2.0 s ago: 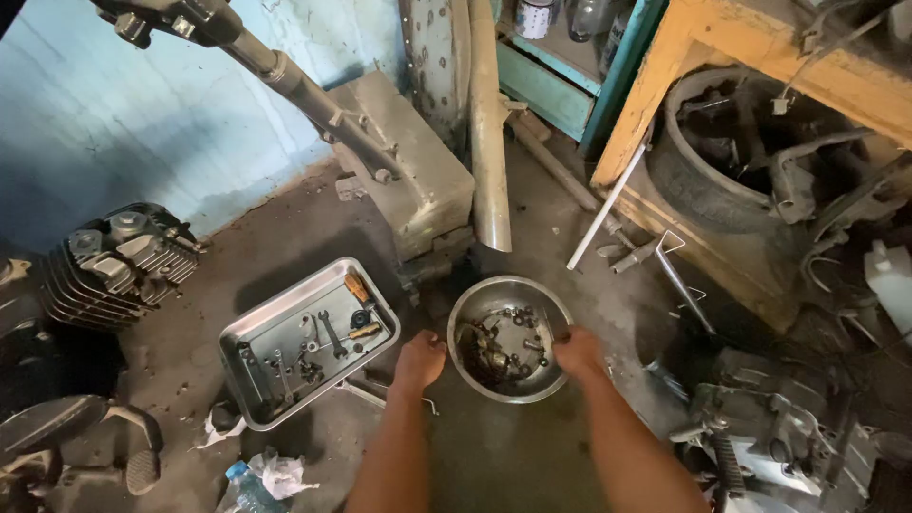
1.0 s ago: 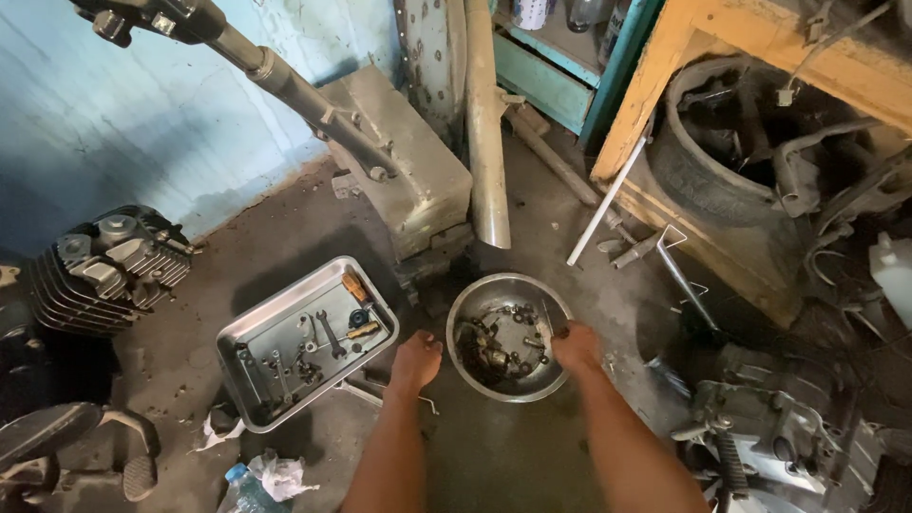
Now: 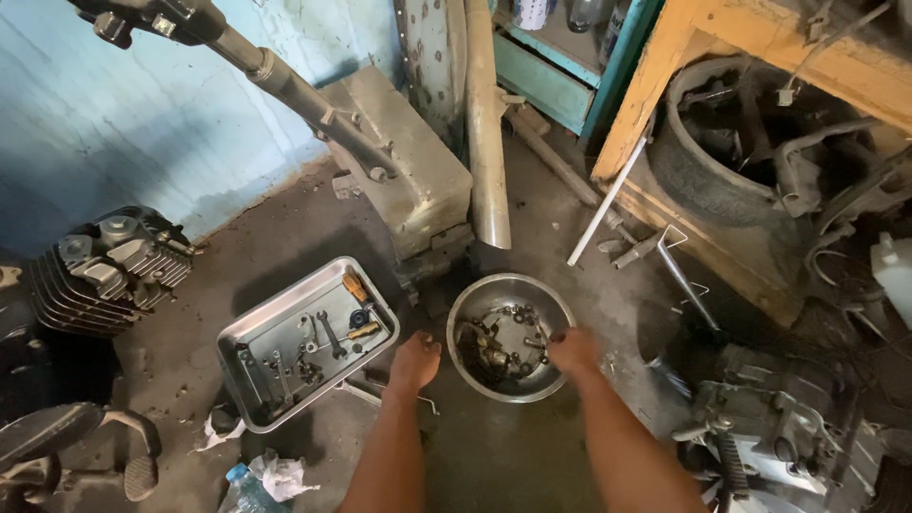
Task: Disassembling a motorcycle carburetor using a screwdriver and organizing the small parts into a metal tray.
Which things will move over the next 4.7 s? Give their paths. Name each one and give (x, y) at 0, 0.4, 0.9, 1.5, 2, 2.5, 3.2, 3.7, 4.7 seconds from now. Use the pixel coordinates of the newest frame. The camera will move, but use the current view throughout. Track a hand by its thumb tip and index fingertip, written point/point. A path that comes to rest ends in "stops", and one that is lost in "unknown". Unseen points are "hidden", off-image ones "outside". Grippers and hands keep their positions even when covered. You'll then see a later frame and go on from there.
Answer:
left hand: (435, 343)/(426, 338) (438, 343)/(429, 338) (435, 341)/(428, 336) (456, 326)/(451, 320) (471, 328)/(472, 321) (490, 330)/(484, 311) (443, 330)/(428, 304) (396, 336)/(383, 316) (285, 384)/(270, 360)
right hand: (556, 342)/(554, 339) (528, 351)/(531, 342) (530, 360)/(528, 349) (536, 358)/(539, 343) (551, 347)/(558, 328) (558, 356)/(578, 344) (523, 340)/(540, 317) (484, 330)/(490, 311) (459, 329)/(468, 310)

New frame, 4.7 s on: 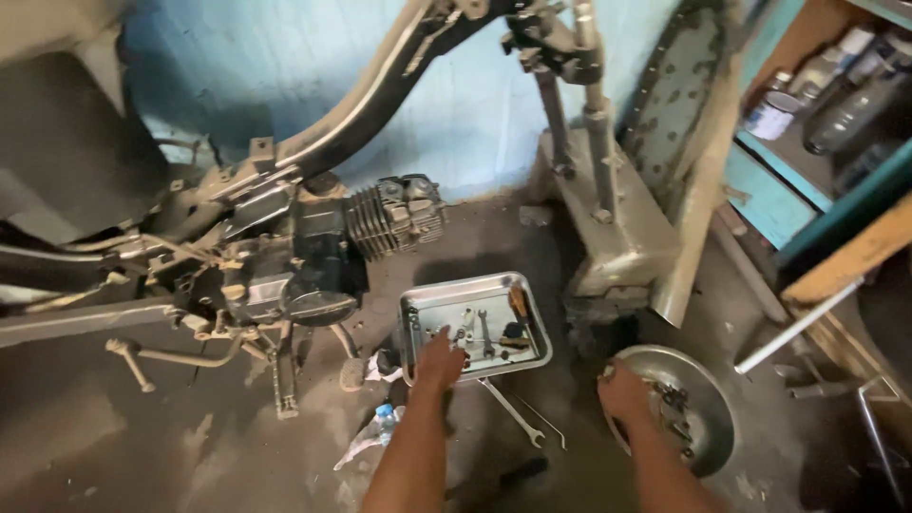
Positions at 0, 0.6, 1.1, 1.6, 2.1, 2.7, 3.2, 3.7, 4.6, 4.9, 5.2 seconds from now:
left hand: (459, 352)/(448, 330) (514, 354)/(502, 332) (463, 336)/(446, 313) (420, 340)/(402, 327) (430, 339)/(417, 326) (433, 331)/(418, 320) (430, 333)/(418, 317) (434, 332)/(415, 308) (432, 328)/(423, 344) (433, 330)/(422, 318) (434, 331)/(425, 320)
right hand: (603, 374)/(612, 362) (562, 375)/(573, 363) (533, 356)/(537, 345) (500, 360)/(501, 350) (507, 355)/(506, 346) (504, 357)/(504, 348) (498, 361)/(497, 350) (498, 351)/(497, 343) (500, 348)/(500, 337) stops

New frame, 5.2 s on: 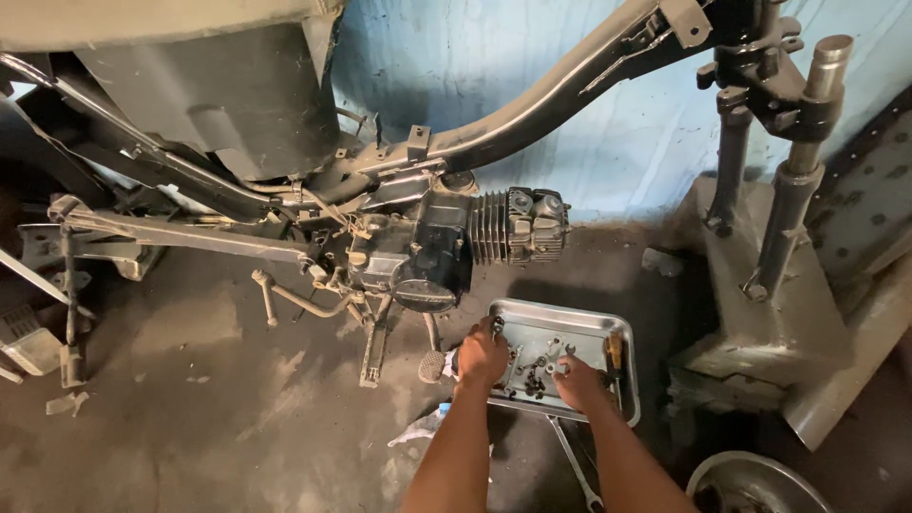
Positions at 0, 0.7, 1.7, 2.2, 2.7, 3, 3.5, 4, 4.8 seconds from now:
left hand: (499, 340)/(494, 325) (504, 340)/(498, 326) (498, 343)/(494, 329) (498, 344)/(493, 328) (499, 343)/(494, 331) (499, 345)/(495, 329) (498, 345)/(495, 329) (498, 344)/(494, 328) (450, 392)/(441, 392)
right hand: (553, 376)/(557, 363) (553, 375)/(559, 364) (554, 377)/(557, 366) (554, 377)/(559, 366) (554, 376)/(558, 362) (552, 375)/(558, 364) (555, 374)/(558, 363) (557, 376)/(560, 364) (512, 388)/(517, 365)

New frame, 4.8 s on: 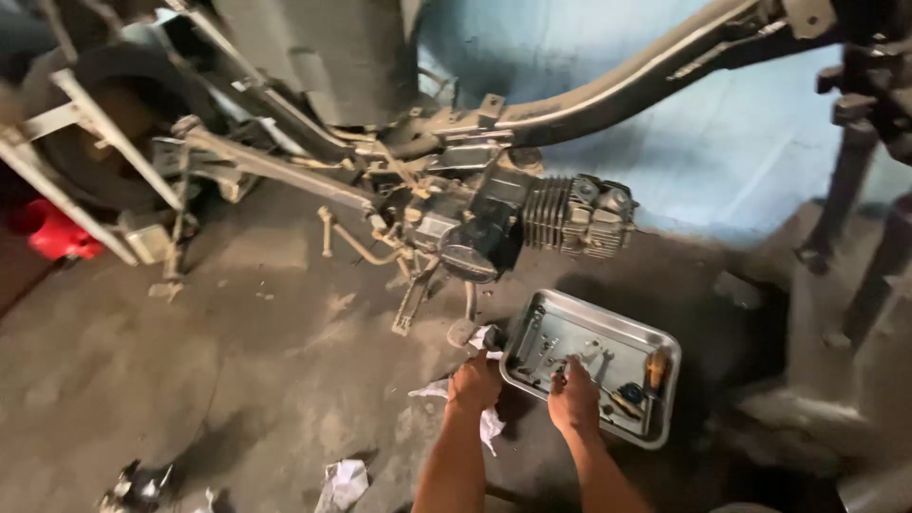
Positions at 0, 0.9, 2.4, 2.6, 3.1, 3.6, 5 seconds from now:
metal motorcycle carburetor: (138, 489) (138, 489) (134, 497) (144, 493) (162, 487) (277, 427) (595, 415)
left hand: (494, 365)/(486, 363) (316, 456)/(298, 429) (178, 499)/(129, 494) (180, 496)/(140, 488) (209, 498)/(167, 474) (327, 442)/(299, 411) (575, 443)/(565, 391)
right hand: (556, 378)/(567, 357) (425, 405)/(426, 386) (206, 481)/(199, 455) (225, 462)/(214, 451) (227, 468)/(218, 456) (315, 424)/(311, 409) (655, 433)/(653, 431)

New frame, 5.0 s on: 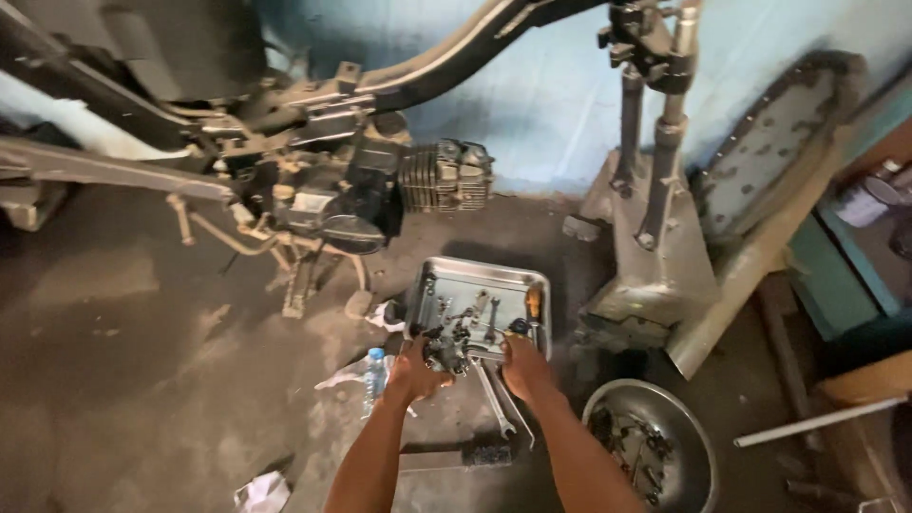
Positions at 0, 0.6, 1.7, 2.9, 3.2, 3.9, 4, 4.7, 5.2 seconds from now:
rectangular metal tray: (479, 313) (479, 313) (459, 310) (448, 396) (444, 413) (416, 480) (416, 487) outside outside
orange-handled screwdriver: (534, 311) (534, 311) (534, 311) (534, 311) (534, 311) (534, 311) (534, 311) (513, 369) (494, 419)
metal motorcycle carburetor: (456, 349) (441, 352) (438, 351) (426, 452) (420, 475) outside outside (393, 482) (370, 475)
left hand: (448, 384)/(429, 344) (445, 379)/(424, 350) (452, 374)/(417, 341) (434, 484)/(412, 455) (427, 509)/(408, 475) outside outside (397, 503)/(381, 478) (355, 473)/(390, 456)
right hand: (505, 347)/(505, 347) (521, 343)/(518, 341) (506, 355)/(506, 357) (506, 455)/(503, 449) (506, 471)/(501, 466) outside outside outside (481, 473)/(484, 466)

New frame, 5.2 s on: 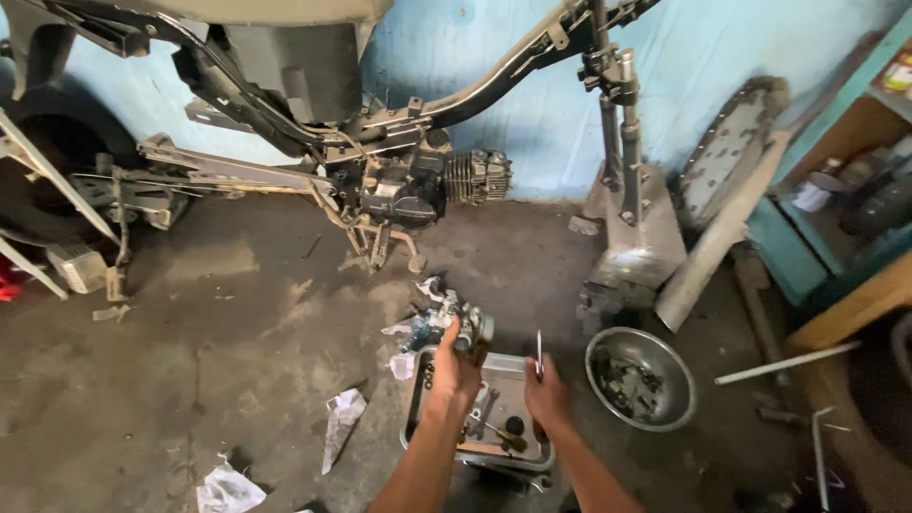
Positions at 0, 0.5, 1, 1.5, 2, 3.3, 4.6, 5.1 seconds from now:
orange-handled screwdriver: (540, 368) (531, 344) (485, 298) (472, 326) (472, 343) (470, 340) (476, 330) (473, 332)
metal motorcycle carburetor: (462, 325) (442, 293) (415, 283) (421, 292) (422, 305) (414, 303) (400, 274) (398, 276)
left hand: (454, 320)/(473, 318) (458, 286)/(433, 293) (426, 269)/(403, 290) (430, 278)/(400, 302) (427, 303)/(403, 316) (423, 301)/(391, 314) (412, 279)/(386, 292) (424, 273)/(392, 292)
right hand: (530, 364)/(532, 366) (522, 354)/(525, 333) (477, 324)/(489, 293) (477, 355)/(473, 321) (480, 361)/(475, 334) (480, 348)/(473, 339) (486, 327)/(479, 345) (498, 318)/(478, 346)

